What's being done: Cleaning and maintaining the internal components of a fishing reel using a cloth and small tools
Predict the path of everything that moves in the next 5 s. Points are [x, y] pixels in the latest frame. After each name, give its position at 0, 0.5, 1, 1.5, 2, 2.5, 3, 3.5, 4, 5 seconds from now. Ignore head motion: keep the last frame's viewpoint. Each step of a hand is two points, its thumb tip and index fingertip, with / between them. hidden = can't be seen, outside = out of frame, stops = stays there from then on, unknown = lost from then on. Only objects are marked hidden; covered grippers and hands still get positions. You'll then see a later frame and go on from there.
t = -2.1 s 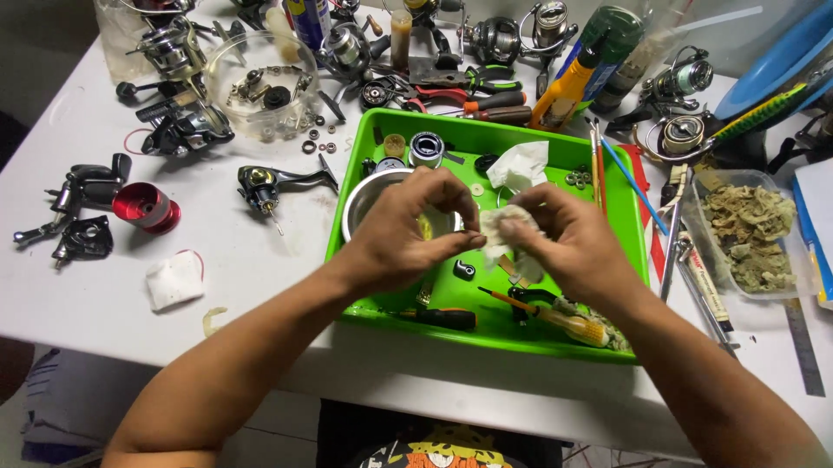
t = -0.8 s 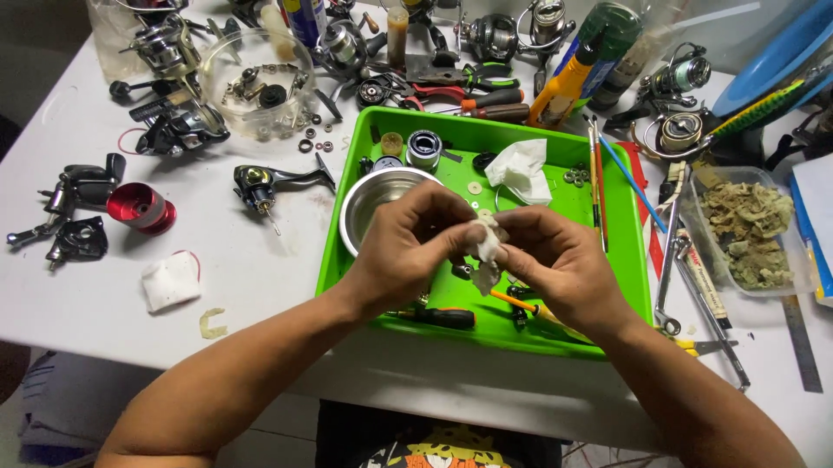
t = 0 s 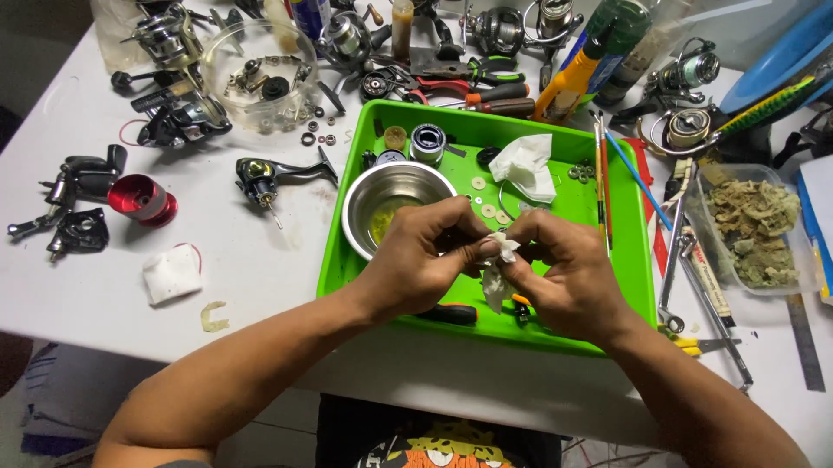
crumpled stained white tissue: [498, 264] [516, 256] [520, 252] [513, 254] [497, 249] [482, 220] [454, 209] [491, 233] [491, 235] [624, 237]
left hand: [498, 243]/[489, 238] [491, 235]/[492, 203] [490, 242]/[493, 209] [488, 253]/[493, 207] [500, 272]/[500, 222] [476, 234]/[474, 217] [442, 211]/[442, 198] [476, 240]/[471, 220] [478, 233]/[473, 211] [381, 148]/[373, 139]
right hand: [502, 252]/[503, 248] [519, 229]/[513, 221] [524, 224]/[521, 203] [526, 242]/[516, 231] [506, 259]/[503, 246] [591, 189]/[595, 185] [581, 202]/[581, 193] [534, 238]/[525, 204] [495, 243]/[495, 232] [626, 213]/[608, 219]

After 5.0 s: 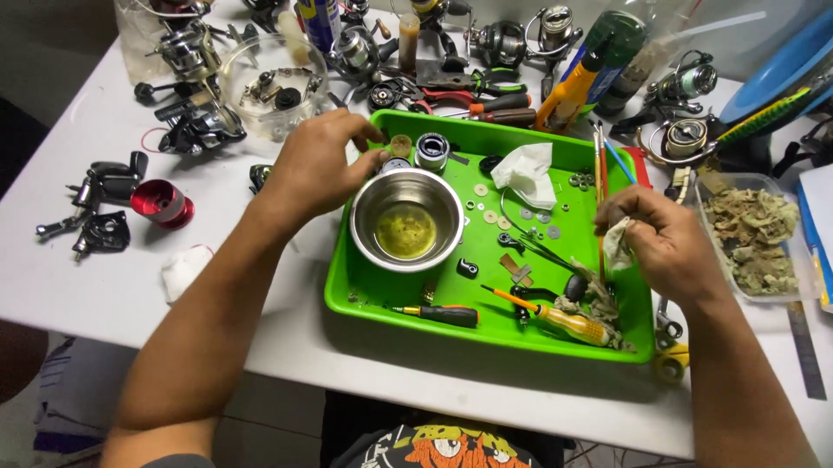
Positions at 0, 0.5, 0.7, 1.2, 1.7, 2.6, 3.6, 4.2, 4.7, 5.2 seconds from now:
crumpled stained white tissue: [617, 243] [600, 225] [593, 229] [593, 241] [597, 243] [600, 240] [597, 233] [599, 234] [587, 232] [567, 245]
stainless steel bowl: [406, 220] [399, 205] [403, 209] [403, 228] [409, 248] stops
black reel rotor: [393, 165] [393, 165] [393, 165] [393, 165] [393, 172] [431, 219] [449, 214] [455, 229] [459, 227] [459, 218]
left hand: [385, 155]/[377, 147] [377, 183]/[361, 177] [375, 188]/[359, 187] [376, 209]/[363, 195] [394, 187]/[394, 148] [410, 232]/[438, 195] [422, 212]/[451, 193] [424, 214]/[470, 219] [428, 218]/[470, 217] [440, 218]/[469, 196]
right hand: [619, 220]/[602, 226] [600, 217]/[587, 213] [593, 224]/[581, 216] [595, 235]/[582, 232] [594, 237]/[583, 233] [599, 235]/[585, 229] [590, 232]/[576, 214] [589, 235]/[575, 224] [584, 243]/[569, 217] [552, 256]/[543, 228]

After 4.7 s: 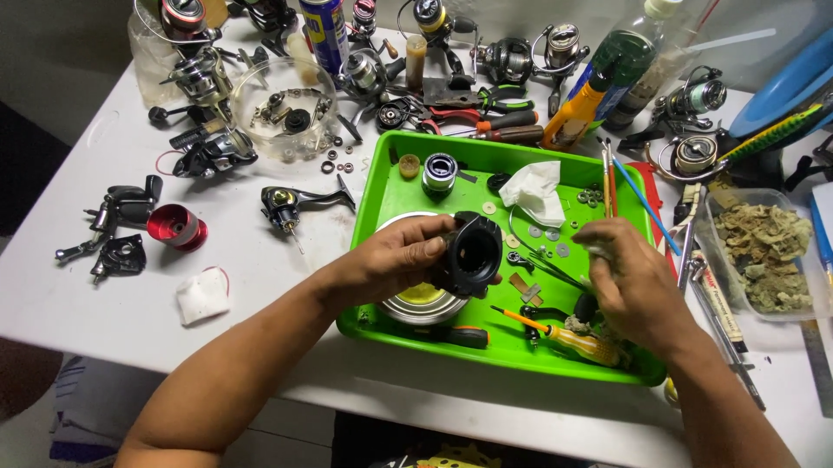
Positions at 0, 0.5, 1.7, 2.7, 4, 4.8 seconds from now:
crumpled stained white tissue: [599, 252] [580, 271] [504, 264] [526, 244] [537, 264] [540, 288]
black reel rotor: [470, 255] [470, 244] [473, 250] [480, 249] [485, 258] [485, 269]
left hand: [440, 248]/[481, 243] [451, 246]/[479, 220] [468, 244]/[482, 239] [487, 279]/[469, 232] [480, 284]/[491, 241] [481, 292]/[498, 245]
right hand: [596, 264]/[580, 237] [564, 281]/[555, 254] [488, 269]/[516, 256] [503, 248]/[508, 256] [516, 271]/[513, 268] [523, 276]/[513, 262]

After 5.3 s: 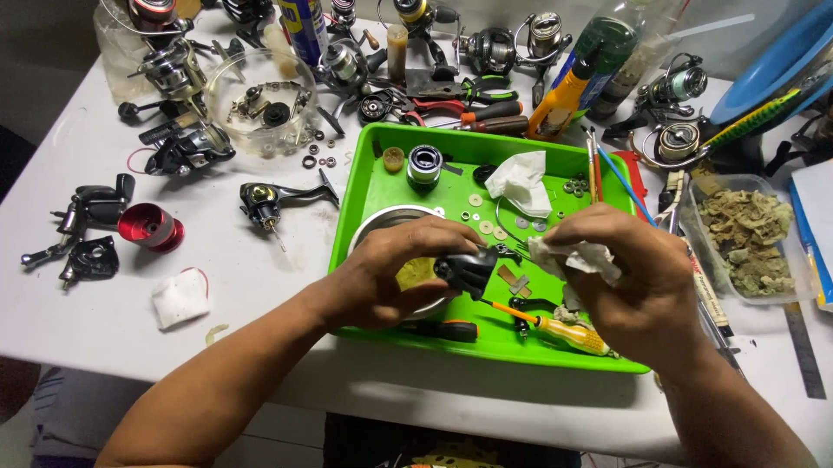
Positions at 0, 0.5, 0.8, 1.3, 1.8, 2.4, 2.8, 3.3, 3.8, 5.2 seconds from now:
crumpled stained white tissue: [577, 259] [552, 277] [536, 281] [522, 280] [515, 277] [509, 275] [520, 274] [521, 274] [505, 271] [512, 255]
black reel rotor: [467, 269] [474, 267] [475, 266] [467, 262] [469, 262] [469, 263] [474, 265] [471, 254] [466, 248] [474, 275]
left hand: [451, 288]/[470, 248] [452, 282]/[472, 249] [460, 288]/[474, 245] [459, 283]/[474, 244] [456, 279]/[475, 243] [456, 279]/[475, 244] [458, 283]/[472, 248] [457, 273]/[468, 239] [452, 267]/[466, 237] [463, 286]/[475, 251]
right hand: [562, 265]/[555, 242] [541, 272]/[518, 260] [512, 280]/[506, 266] [511, 277]/[499, 256] [517, 270]/[499, 261] [514, 272]/[500, 257] [524, 272]/[511, 259] [516, 271]/[510, 254] [509, 272]/[494, 254] [540, 256]/[503, 234]

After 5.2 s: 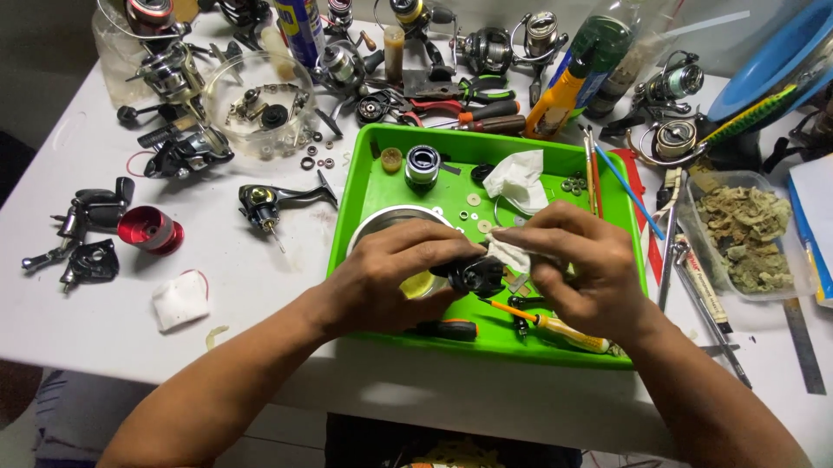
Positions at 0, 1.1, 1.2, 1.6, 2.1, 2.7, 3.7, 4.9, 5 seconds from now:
crumpled stained white tissue: [510, 254] [504, 280] [488, 291] [500, 283] [508, 269] [466, 249] [481, 252] [500, 267] [501, 268]
black reel rotor: [472, 274] [468, 274] [462, 274] [463, 277] [465, 271] [452, 246] [457, 249] [472, 280] [475, 281]
left hand: [461, 286]/[473, 250] [454, 275]/[466, 252] [451, 275]/[465, 253] [454, 292]/[468, 253] [463, 296]/[467, 236] [465, 280]/[449, 235] [454, 252]/[464, 218] [473, 322]/[489, 272] [473, 324]/[490, 277]
right hand: [538, 255]/[501, 233] [505, 285]/[495, 250] [491, 317]/[479, 276] [502, 319]/[480, 262] [498, 293]/[492, 254] [474, 274]/[467, 236] [471, 280]/[473, 248] [485, 311]/[476, 258] [488, 318]/[487, 266]

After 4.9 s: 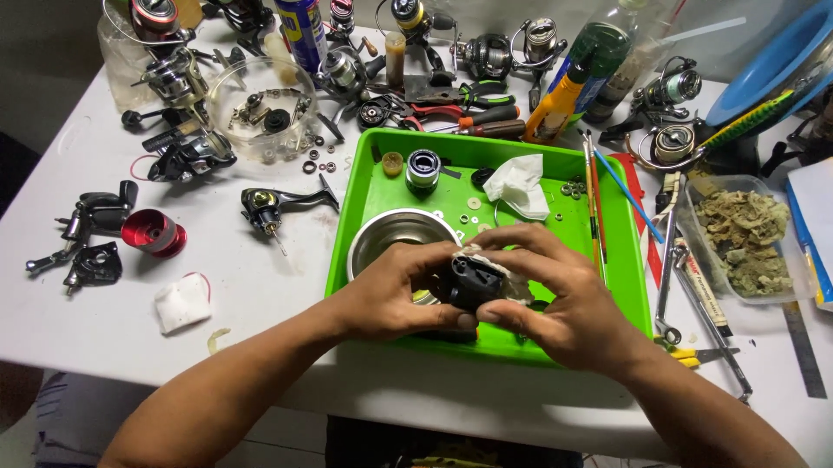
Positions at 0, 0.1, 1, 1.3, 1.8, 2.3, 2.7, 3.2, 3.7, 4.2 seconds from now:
crumpled stained white tissue: [498, 270] [500, 272] [487, 277] [489, 280] [463, 337] [480, 273] [469, 261] [490, 265] [480, 278] [458, 249]
black reel rotor: [471, 283] [474, 285] [465, 268] [465, 265] [453, 250] [458, 263] [445, 253] [463, 249] [462, 268] [457, 263]
left hand: [472, 326]/[488, 276] [472, 327]/[489, 281] [465, 290]/[467, 238] [465, 291]/[469, 238] [467, 285]/[462, 240] [471, 295]/[461, 243] [458, 277]/[447, 230] [460, 275]/[451, 218] [462, 289]/[458, 241] [462, 280]/[449, 245]
right hand: [484, 315]/[474, 262] [487, 321]/[486, 269] [496, 291]/[497, 269] [499, 291]/[499, 275] [466, 341]/[471, 331] [493, 280]/[487, 259] [489, 277]/[475, 248] [506, 267]/[508, 255] [492, 297]/[465, 292] [470, 289]/[463, 250]

